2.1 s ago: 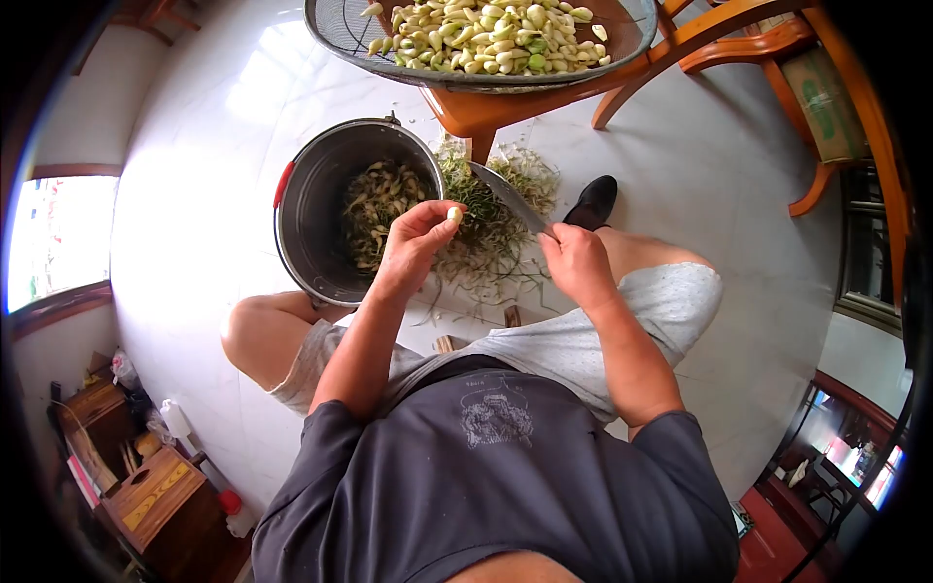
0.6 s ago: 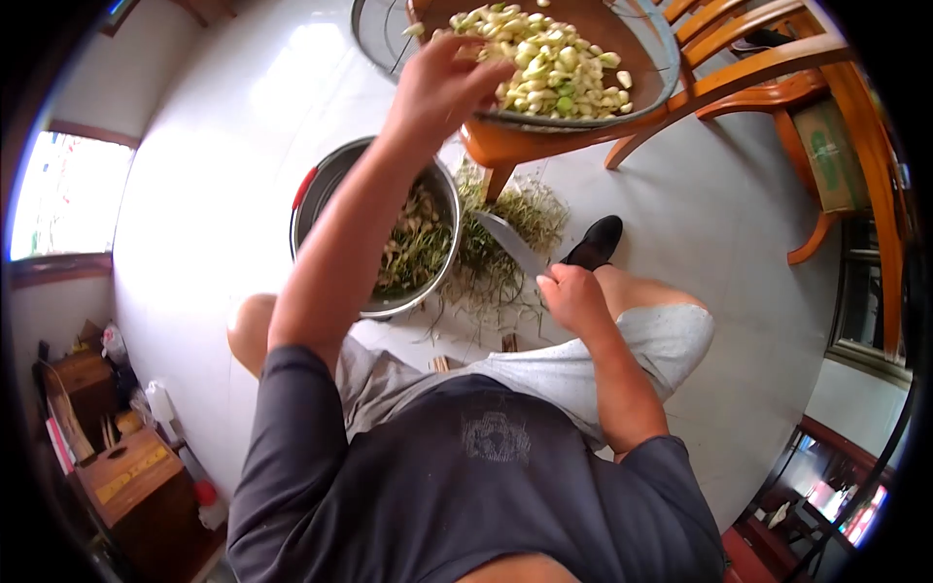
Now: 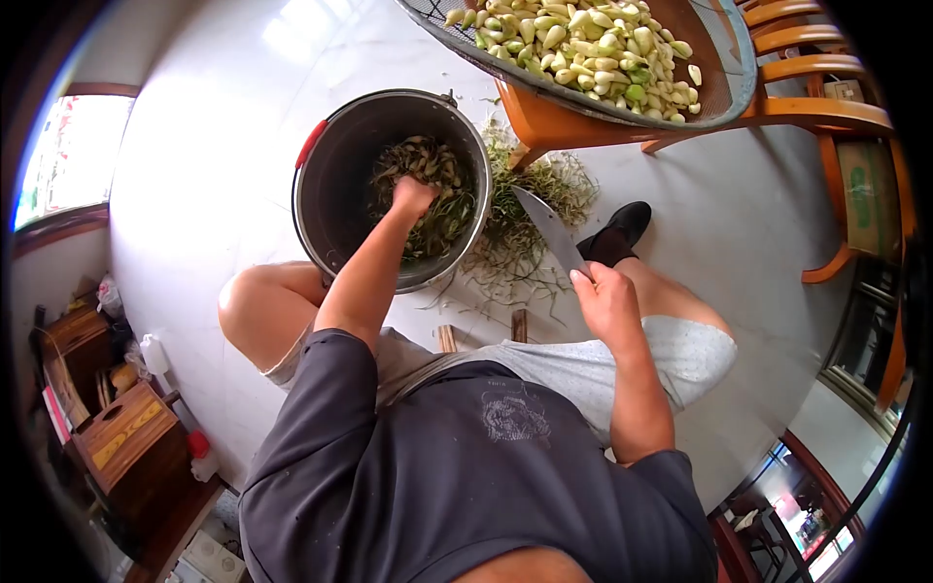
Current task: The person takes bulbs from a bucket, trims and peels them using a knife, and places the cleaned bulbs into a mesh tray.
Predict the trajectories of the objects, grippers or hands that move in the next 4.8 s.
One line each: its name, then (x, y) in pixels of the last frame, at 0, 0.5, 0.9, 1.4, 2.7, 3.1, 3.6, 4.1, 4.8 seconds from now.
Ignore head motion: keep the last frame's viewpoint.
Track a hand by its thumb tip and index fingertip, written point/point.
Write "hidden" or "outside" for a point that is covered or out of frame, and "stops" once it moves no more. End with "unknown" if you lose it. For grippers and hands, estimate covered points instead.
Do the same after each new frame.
large steel kitchen knife: (557, 238) (542, 241) (534, 241) (514, 258) (525, 259) (571, 231) (561, 237) (524, 253) (570, 238)
small white bulb with stem: hidden (398, 167) (406, 198) hidden hidden (503, 233) (480, 221) (502, 234) (502, 221)
left hand: (437, 188)/(429, 196) (405, 172)/(399, 170) (419, 195)/(427, 190) (501, 251)/(502, 233) (510, 248)/(509, 234) (503, 234)/(507, 222) (482, 221)/(472, 213) (503, 229)/(493, 225) (505, 225)/(497, 218)
right hand: (576, 274)/(587, 285) (565, 279)/(575, 288) (561, 284)/(562, 272) (562, 301)/(561, 280) (565, 292)/(565, 270) (592, 270)/(593, 266) (579, 278)/(578, 263) (563, 290)/(563, 272) (586, 275)/(588, 277)

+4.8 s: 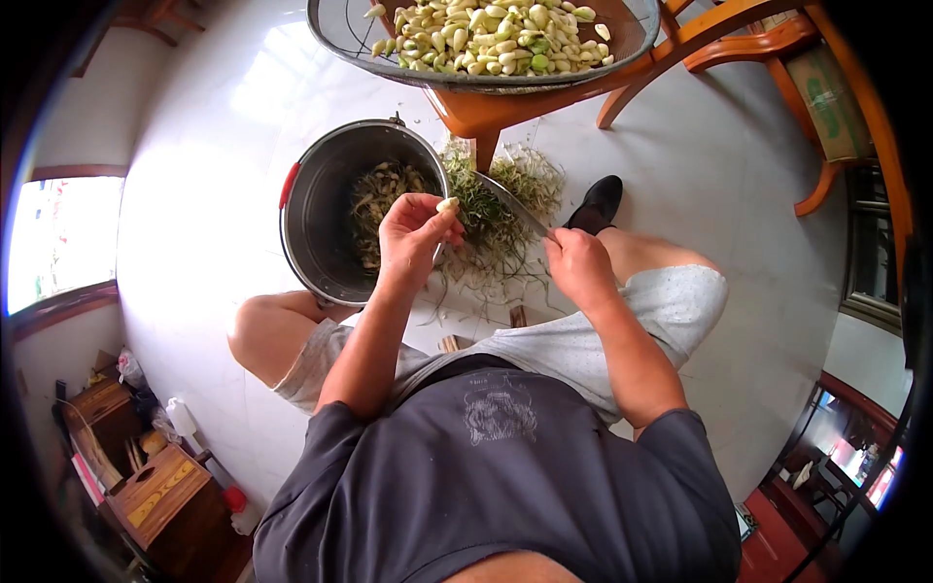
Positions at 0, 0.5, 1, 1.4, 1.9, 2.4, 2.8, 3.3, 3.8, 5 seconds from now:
large steel kitchen knife: (523, 211) (524, 212) (502, 213) (499, 215) (487, 222) (466, 220) (461, 230) (454, 235) (504, 210) (512, 236)
small white bulb with stem: hidden hidden hidden hidden (382, 197) (417, 206) (434, 223) (429, 219) (423, 214) (441, 188)
left hand: (450, 208)/(443, 204) (423, 68)/(419, 74) (405, 208)/(404, 206) (411, 198)/(405, 199) (377, 193)/(382, 192) (419, 210)/(423, 209) (436, 223)/(437, 227) (435, 229)/(441, 232) (428, 216)/(434, 208) (442, 187)/(448, 185)
right hand: (547, 242)/(551, 244) (549, 243)/(558, 251) (530, 243)/(549, 255) (524, 246)/(530, 240) (512, 249)/(518, 246) (504, 252)/(502, 238) (503, 254)/(499, 240) (506, 261)/(495, 236) (533, 240)/(539, 244) (536, 258)/(543, 264)

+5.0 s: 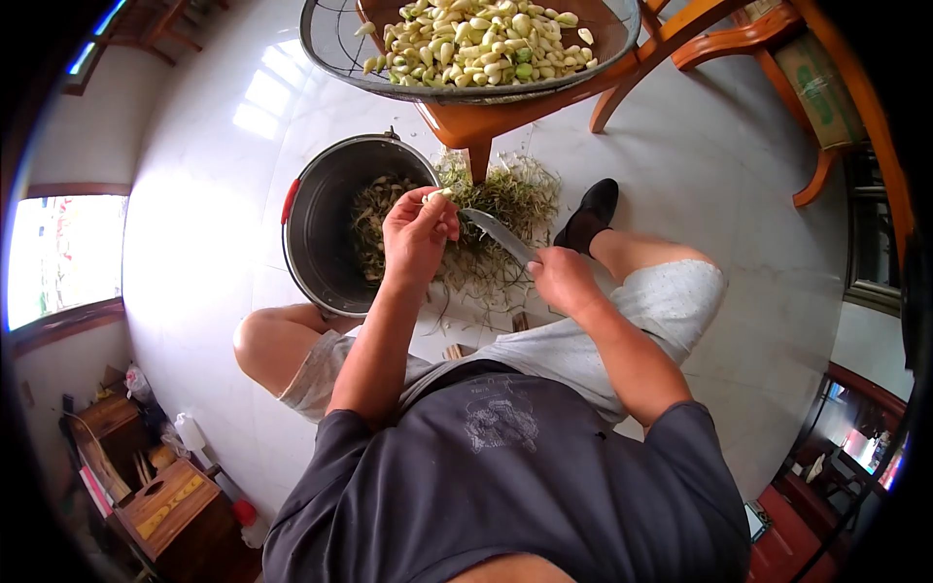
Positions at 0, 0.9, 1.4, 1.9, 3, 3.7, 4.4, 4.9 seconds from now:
large steel kitchen knife: (507, 240) (513, 211) (542, 197) (518, 202) (498, 208) (495, 201) (467, 232) (466, 237)
left hand: (436, 195)/(441, 194) (460, 31)/(473, 21) (509, 243)/(520, 222) (405, 215)/(405, 219) (422, 212)/(421, 209) (420, 193)/(429, 194) (468, 227)/(476, 219) (465, 227)/(470, 223)
right hand: (531, 261)/(539, 267) (537, 241)/(546, 252) (558, 230)/(569, 240) (535, 232)/(546, 241) (519, 240)/(532, 248) (518, 234)/(519, 226) (524, 258)/(512, 232) (519, 261)/(509, 235)

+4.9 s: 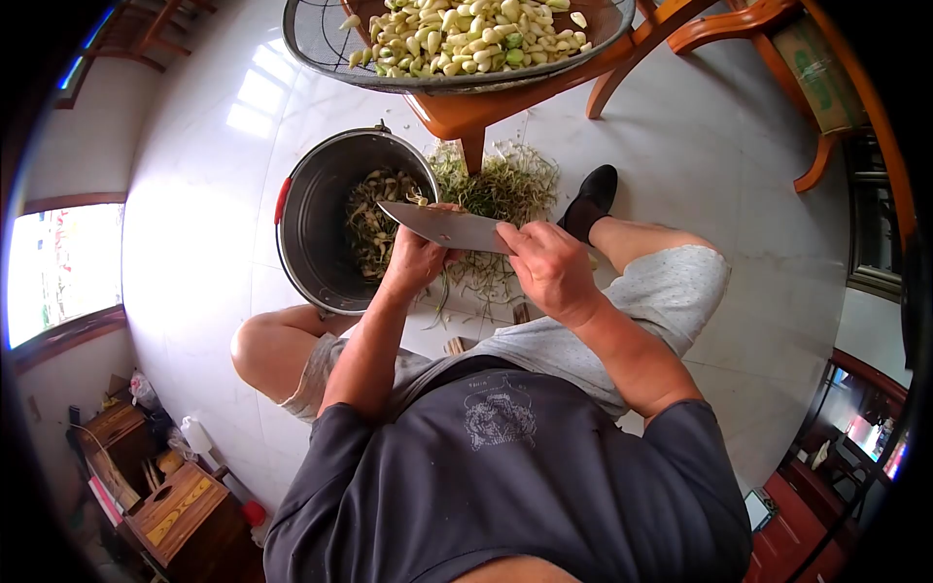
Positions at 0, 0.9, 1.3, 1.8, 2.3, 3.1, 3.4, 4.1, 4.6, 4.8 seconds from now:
large steel kitchen knife: (459, 230) (515, 189) (489, 202) (471, 206) (514, 190) (496, 179) (496, 196) (453, 235) stops
small greenish-brown bulb: hidden (440, 201) (440, 205) (451, 208) (441, 199) (489, 231) (470, 218) (464, 212) (454, 213) (450, 211)
left hand: (458, 220)/(463, 216) (446, 208)/(441, 193) (442, 208)/(432, 202) (456, 212)/(446, 205) (427, 199)/(439, 193) (486, 238)/(485, 224) (470, 227)/(466, 215) (457, 226)/(455, 212) stops
right hand: (515, 254)/(504, 228) (537, 223)/(539, 219) (517, 238)/(514, 225) (517, 240)/(514, 229) (530, 224)/(539, 233) (506, 228)/(503, 220) (519, 229)/(514, 207) (514, 256)/(494, 224) (511, 252)/(495, 228) (511, 247)/(499, 227)

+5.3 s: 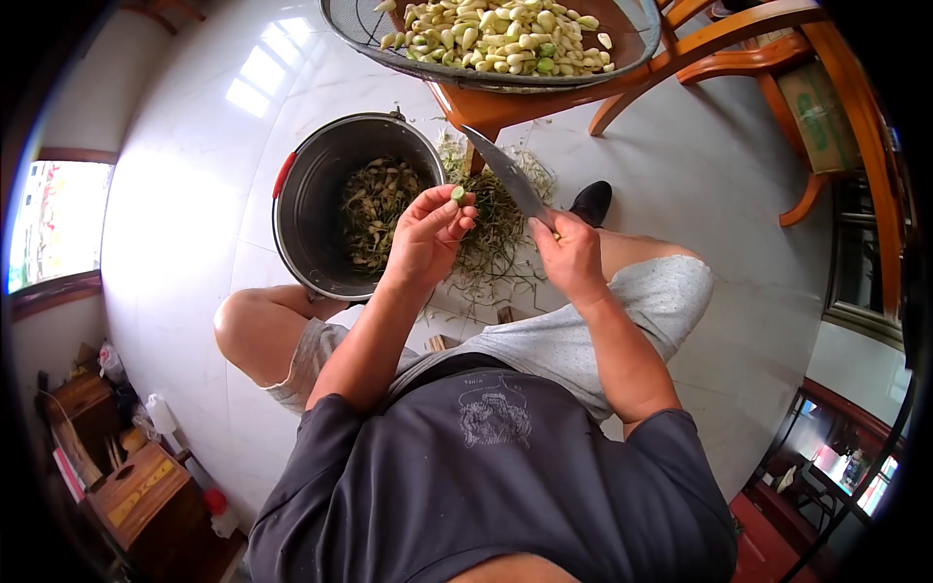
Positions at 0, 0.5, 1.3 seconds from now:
large steel kitchen knife: (515, 182) (529, 178) (550, 172)
left hand: (451, 201)/(455, 189) (439, 187)/(450, 184) (390, 203)/(392, 204)

